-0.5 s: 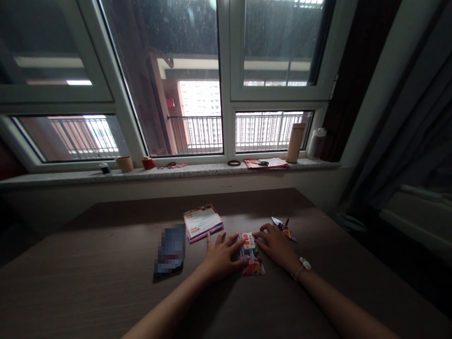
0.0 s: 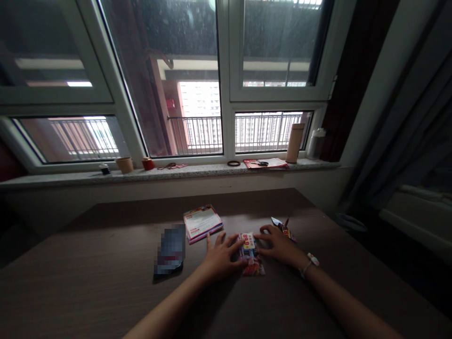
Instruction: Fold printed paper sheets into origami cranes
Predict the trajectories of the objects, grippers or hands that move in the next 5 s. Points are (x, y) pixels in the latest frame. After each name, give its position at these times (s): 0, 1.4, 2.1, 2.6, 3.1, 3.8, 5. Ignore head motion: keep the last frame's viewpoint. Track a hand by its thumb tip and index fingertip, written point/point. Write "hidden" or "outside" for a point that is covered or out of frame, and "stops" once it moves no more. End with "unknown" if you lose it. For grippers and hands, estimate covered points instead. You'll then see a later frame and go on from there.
colorful printed paper sheet: (250, 254) (250, 254) (249, 254) (249, 254) (244, 247) (245, 245) (250, 246)
right hand: (258, 251)/(254, 236) (261, 252)/(257, 248) (258, 241)/(252, 234) (257, 240)/(252, 232) (251, 256)/(248, 245) (254, 259)/(250, 248) (262, 239)/(257, 236)

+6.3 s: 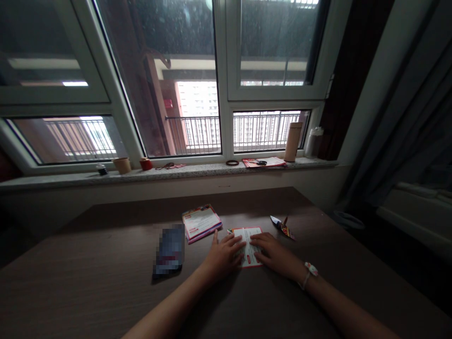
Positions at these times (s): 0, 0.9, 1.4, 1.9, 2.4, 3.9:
left hand: (242, 256)/(248, 245) (241, 268)/(240, 247) (237, 266)/(237, 252) (231, 257)/(233, 257) (227, 253)/(236, 242) (234, 261)/(238, 251)
right hand: (257, 254)/(248, 245) (249, 263)/(242, 246) (249, 267)/(244, 255) (252, 249)/(254, 255) (255, 246)/(253, 234) (250, 254)/(246, 247)

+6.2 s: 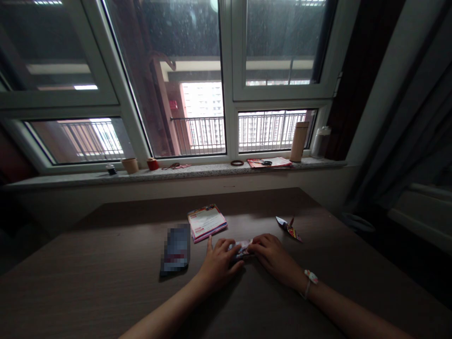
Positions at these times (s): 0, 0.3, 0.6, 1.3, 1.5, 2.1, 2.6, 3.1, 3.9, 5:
left hand: (242, 264)/(244, 248) (245, 270)/(245, 251) (247, 276)/(254, 265) (241, 264)/(247, 254) (240, 264)/(246, 253) (239, 263)/(243, 250) stops

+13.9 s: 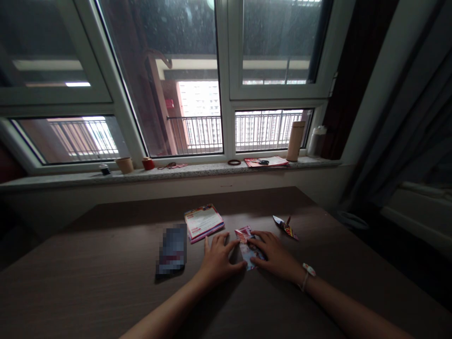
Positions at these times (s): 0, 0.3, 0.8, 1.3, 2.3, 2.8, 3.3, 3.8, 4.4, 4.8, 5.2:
right hand: (253, 261)/(247, 241) (253, 260)/(247, 241) (254, 260)/(249, 244) (254, 261)/(249, 244) (254, 260)/(249, 235) (252, 242)/(246, 233) stops

